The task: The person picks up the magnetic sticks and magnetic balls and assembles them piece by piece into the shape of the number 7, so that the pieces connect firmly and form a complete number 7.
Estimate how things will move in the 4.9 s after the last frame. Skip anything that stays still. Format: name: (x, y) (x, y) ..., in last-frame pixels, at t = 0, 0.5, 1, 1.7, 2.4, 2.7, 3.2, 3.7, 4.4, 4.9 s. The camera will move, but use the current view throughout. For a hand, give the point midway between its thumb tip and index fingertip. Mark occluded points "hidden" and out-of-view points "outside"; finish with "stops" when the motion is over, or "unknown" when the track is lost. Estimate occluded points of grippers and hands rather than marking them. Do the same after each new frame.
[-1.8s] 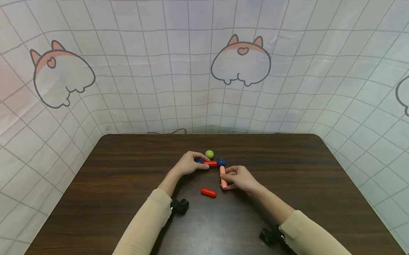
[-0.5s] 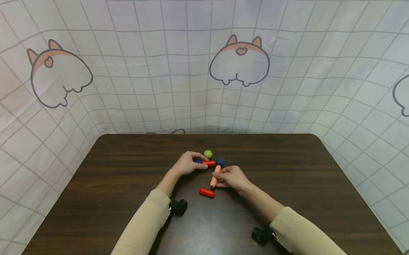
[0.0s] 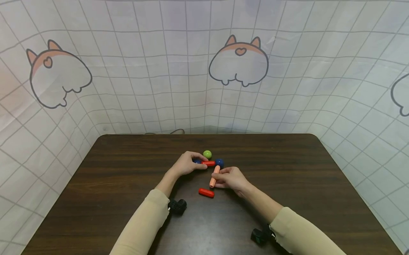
left hand: (207, 162) (203, 160) (194, 158) (196, 168) (205, 186) (206, 189) stops

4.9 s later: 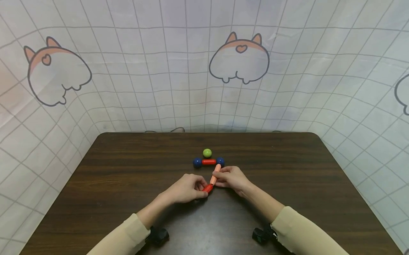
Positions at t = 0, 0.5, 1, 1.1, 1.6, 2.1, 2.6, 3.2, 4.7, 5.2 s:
left hand: (207, 189) (209, 188) (210, 187) (210, 187) (207, 180) (200, 162) (200, 153) (205, 149) (209, 150) (204, 149)

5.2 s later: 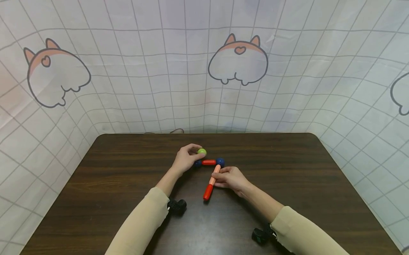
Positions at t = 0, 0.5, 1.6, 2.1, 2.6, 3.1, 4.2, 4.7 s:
green magnetic ball: (202, 153) (198, 153) (199, 160) (201, 168) (200, 177) (199, 187) (200, 203) (202, 204)
left hand: (203, 150) (199, 151) (201, 157) (202, 165) (202, 174) (201, 183) (201, 200) (205, 201)

